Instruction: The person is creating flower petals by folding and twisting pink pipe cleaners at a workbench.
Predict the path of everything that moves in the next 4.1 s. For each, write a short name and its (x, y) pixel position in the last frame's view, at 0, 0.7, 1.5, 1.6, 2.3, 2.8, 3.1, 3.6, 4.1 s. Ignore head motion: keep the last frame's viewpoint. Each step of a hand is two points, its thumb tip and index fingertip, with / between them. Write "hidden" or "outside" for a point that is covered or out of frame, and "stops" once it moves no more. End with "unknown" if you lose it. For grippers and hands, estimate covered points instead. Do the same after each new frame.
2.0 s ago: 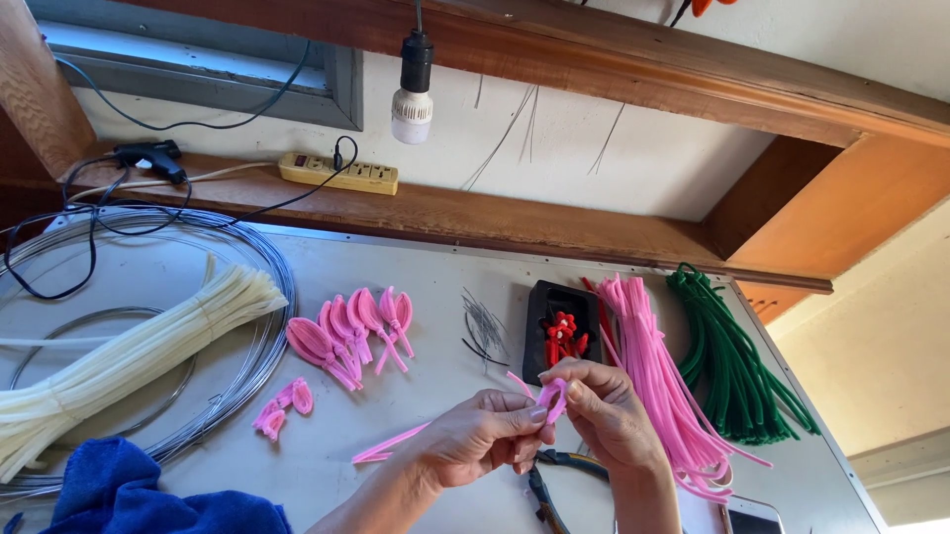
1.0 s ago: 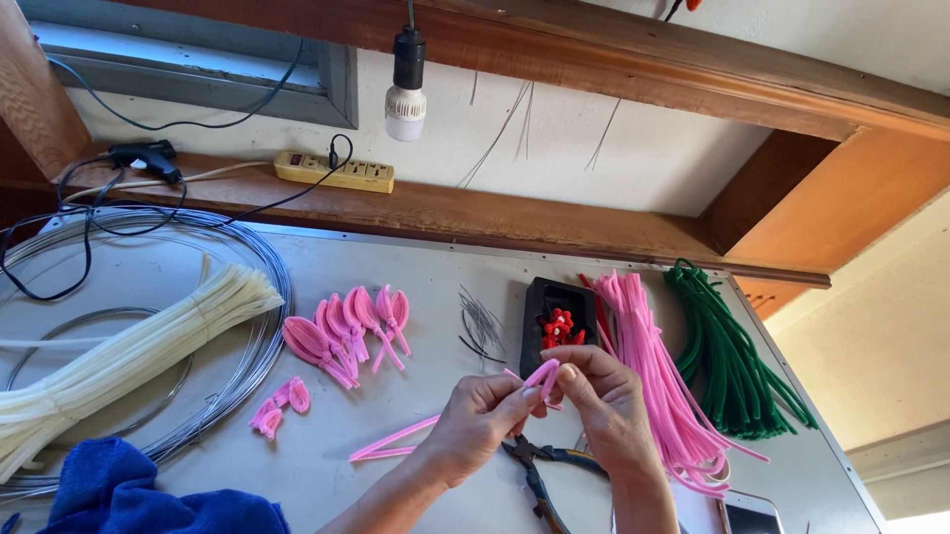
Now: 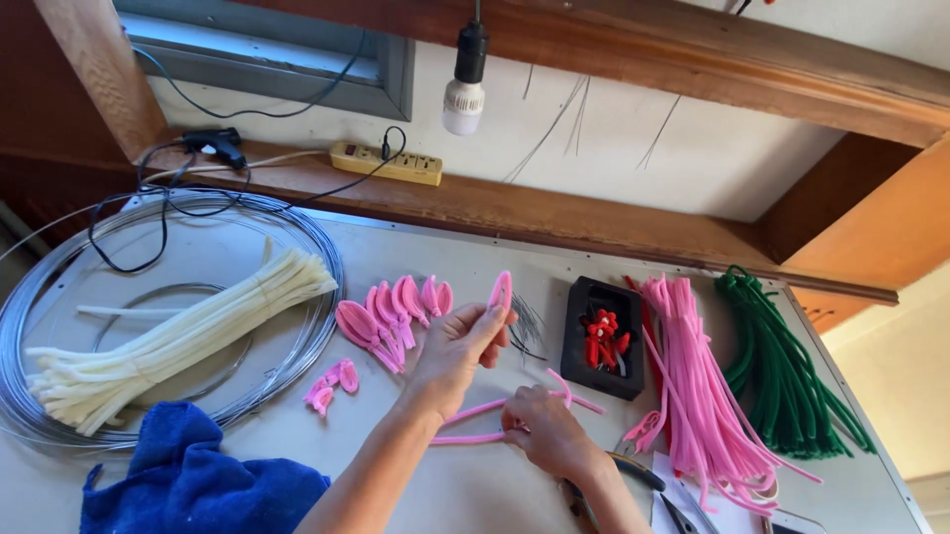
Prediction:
pink pipe cleaner petal: (500, 295) (499, 291) (541, 332) (584, 377) (567, 375) (570, 372) (574, 382) (549, 350) (555, 353)
pink pipe cleaner: (493, 438) (620, 395) (621, 368) (625, 367) (591, 361) (584, 366) (590, 374) (574, 363) (567, 365)
pink pipe cleaner: (502, 402) (578, 369) (581, 358) (581, 343) stops
left hand: (501, 310)/(514, 321) (510, 312)/(498, 305) (547, 345)/(544, 342) (596, 397)/(601, 378) (568, 367)/(588, 363) (575, 377)/(573, 402) (575, 391)/(560, 414) (562, 357)/(575, 357) (559, 362)/(576, 357)
right hand: (503, 437)/(508, 431) (637, 402)/(638, 382) (596, 396)/(602, 384) (593, 390)/(612, 356) (582, 390)/(588, 356) (579, 395)/(587, 357) (576, 396)/(584, 357) (548, 405)/(552, 362) (559, 402)/(546, 383)

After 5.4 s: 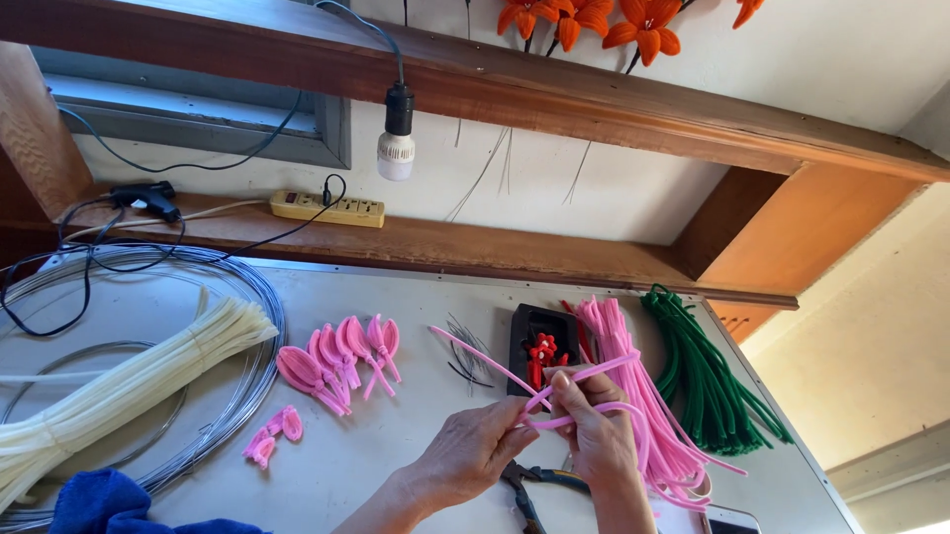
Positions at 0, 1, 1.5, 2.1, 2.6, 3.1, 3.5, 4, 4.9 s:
pink pipe cleaner petal: (524, 420) (529, 418) (541, 432) (518, 407) (506, 396) (529, 412) (536, 424) (539, 427) (526, 422)
pink pipe cleaner: (546, 398) (540, 401) (561, 412) (535, 387) (524, 378) (540, 406) (544, 418) (546, 414) (532, 423)
left hand: (535, 430)/(530, 419) (541, 427)/(543, 400) (542, 442)/(540, 439) (527, 413)/(546, 402) (508, 389)/(520, 410) (527, 405)/(542, 434) (542, 435)/(562, 444) (546, 439)/(534, 459) (530, 430)/(514, 453)
right hand: (559, 380)/(548, 372) (575, 388)/(567, 372) (616, 364)/(600, 366) (619, 382)/(612, 324) (515, 415)/(516, 398) (548, 408)/(535, 380) (548, 400)/(532, 398) (550, 397)/(534, 388) (527, 397)/(518, 398)

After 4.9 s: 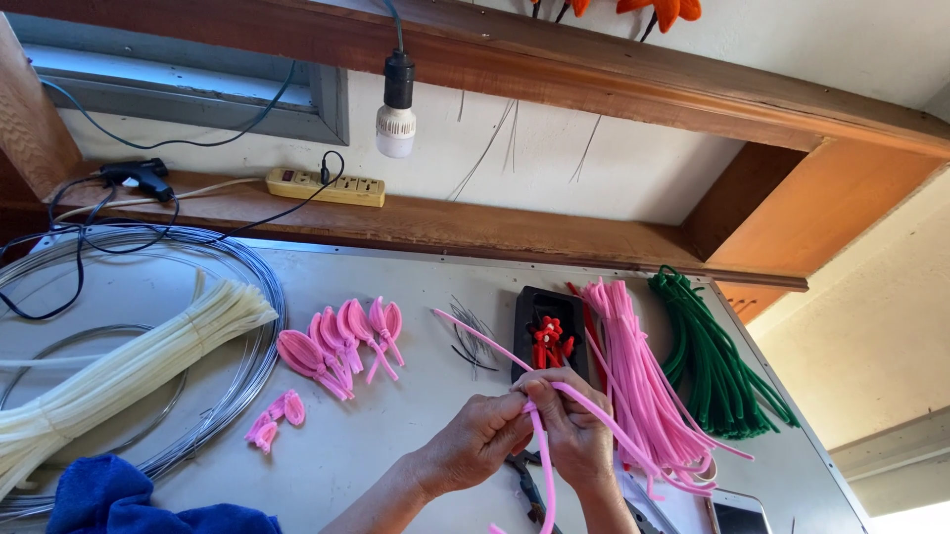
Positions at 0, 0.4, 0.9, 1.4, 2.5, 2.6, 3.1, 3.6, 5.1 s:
pink pipe cleaner petal: (530, 408) (534, 412) (530, 410) (519, 398) (549, 435) (549, 442) (547, 411) (532, 388) (508, 382)
pink pipe cleaner: (536, 409) (537, 405) (532, 407) (524, 394) (573, 418) (574, 424) (571, 401) (549, 384) (524, 372)
left hand: (535, 417)/(517, 439) (539, 418)/(524, 439) (542, 419)/(549, 429) (528, 407)/(526, 433) (554, 435)/(560, 461) (556, 445)/(559, 469) (547, 418)/(549, 443) (526, 388)/(522, 424) (504, 386)/(499, 415)
right hand: (531, 383)/(522, 384) (536, 387)/(520, 383) (538, 405)/(528, 394) (506, 434)/(504, 388) (630, 362)/(607, 379) (625, 359)/(606, 378) (687, 357)/(670, 341) (537, 401)/(537, 370) (607, 375)/(685, 301)

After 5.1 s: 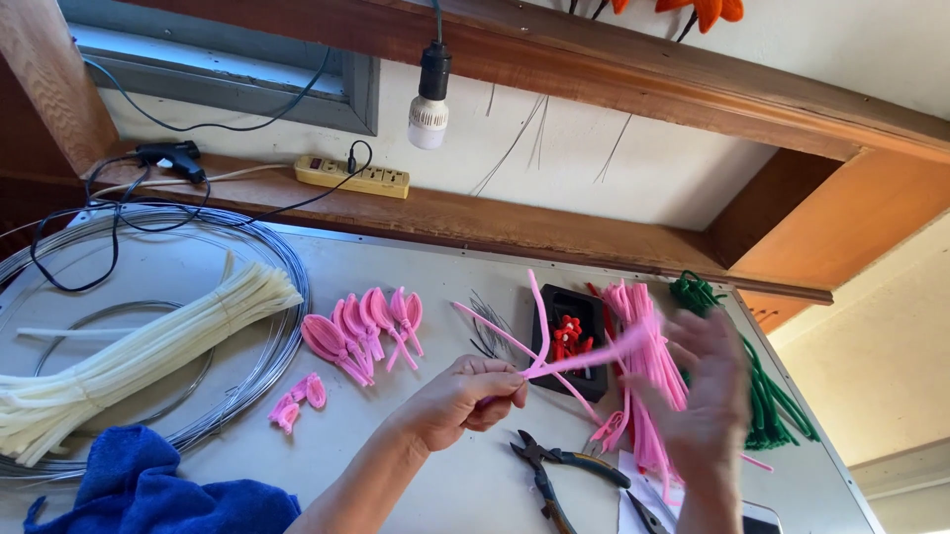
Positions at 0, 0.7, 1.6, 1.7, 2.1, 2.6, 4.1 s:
pink pipe cleaner petal: (527, 375) (557, 401) (548, 410) (551, 401) (545, 383) hidden (509, 371)
pink pipe cleaner: (543, 366) (567, 383) (567, 402) (567, 389) (559, 371) (566, 336) (506, 347)
left hand: (522, 379)/(517, 407) (555, 412)/(552, 426) (555, 416)/(549, 441) (549, 406)/(531, 424) (546, 391)/(537, 405) (564, 412)/(576, 395) (510, 348)/(522, 359)
right hand: (626, 374)/(711, 305) (558, 400)/(558, 411) (557, 406)/(550, 401) (555, 399)/(552, 399) (549, 389)/(541, 382) (574, 407)/(559, 386) (517, 389)/(513, 373)

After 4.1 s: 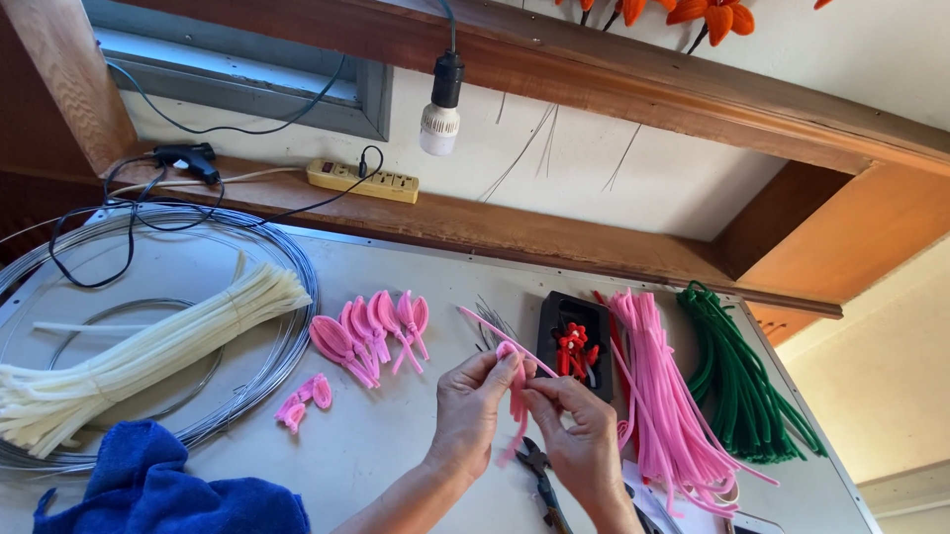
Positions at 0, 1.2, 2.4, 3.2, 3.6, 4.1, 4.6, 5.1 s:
pink pipe cleaner petal: (515, 378) (527, 379) (525, 384) (530, 396) (529, 382) (525, 384) (520, 382) (504, 371)
pink pipe cleaner: (512, 355) (540, 373) (537, 370) (549, 376) (549, 372) (542, 364) (537, 367) (513, 344)
left hand: (516, 355)/(528, 367) (533, 373)/(522, 396) (534, 367)/(536, 387) (546, 382)/(549, 395) (543, 377)/(545, 394) (532, 365)/(534, 392) (527, 365)/(558, 382) (508, 344)/(529, 344)
right hand: (523, 397)/(519, 381) (514, 403)/(507, 405) (503, 421)/(487, 443) (537, 403)/(526, 395) (524, 403)/(521, 391) (525, 397)/(511, 377) (521, 416)/(504, 410) (535, 394)/(533, 375)

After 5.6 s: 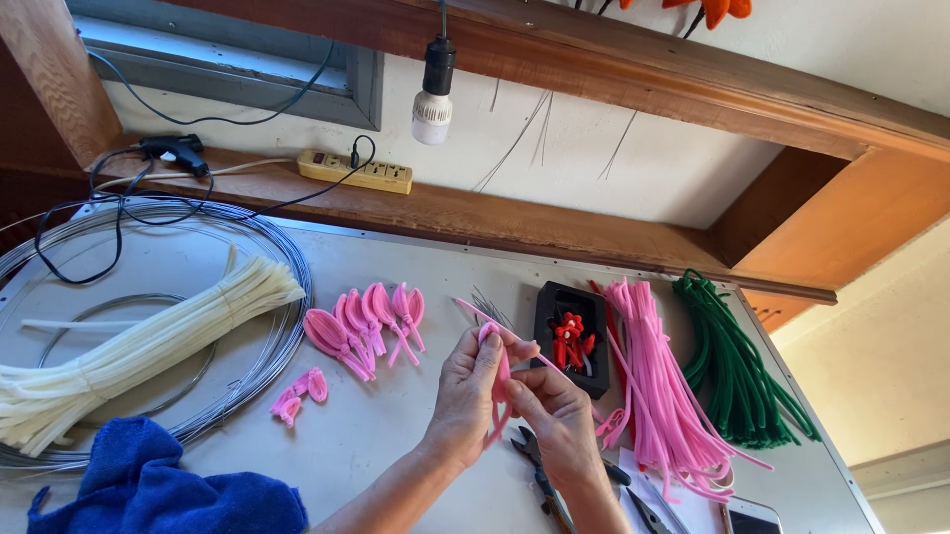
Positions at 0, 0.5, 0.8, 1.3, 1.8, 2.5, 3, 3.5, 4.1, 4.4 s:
pink pipe cleaner petal: (496, 360) (498, 359) (504, 361) (524, 349) (527, 351) (579, 425) (572, 384) (565, 389) (570, 380) (565, 379)
pink pipe cleaner: (502, 353) (505, 357) (511, 356) (534, 341) (537, 343) (588, 426) (580, 383) (572, 388) (578, 376) (573, 370)
left hand: (495, 336)/(515, 345) (497, 339)/(515, 346) (506, 339)/(520, 350) (528, 359)/(539, 326) (531, 362)/(535, 389) (572, 436)/(565, 466) (566, 401)/(568, 424) (555, 388)/(565, 396) (565, 393)/(564, 410) (557, 385)/(558, 413)
right hand: (511, 385)/(503, 384) (487, 398)/(482, 401) (498, 399)/(485, 399) (509, 383)/(504, 404) (514, 411)/(503, 408) (609, 407)/(590, 400) (604, 382)/(588, 372) (576, 386)/(560, 376) (570, 391)/(558, 381) (567, 381)/(554, 381)

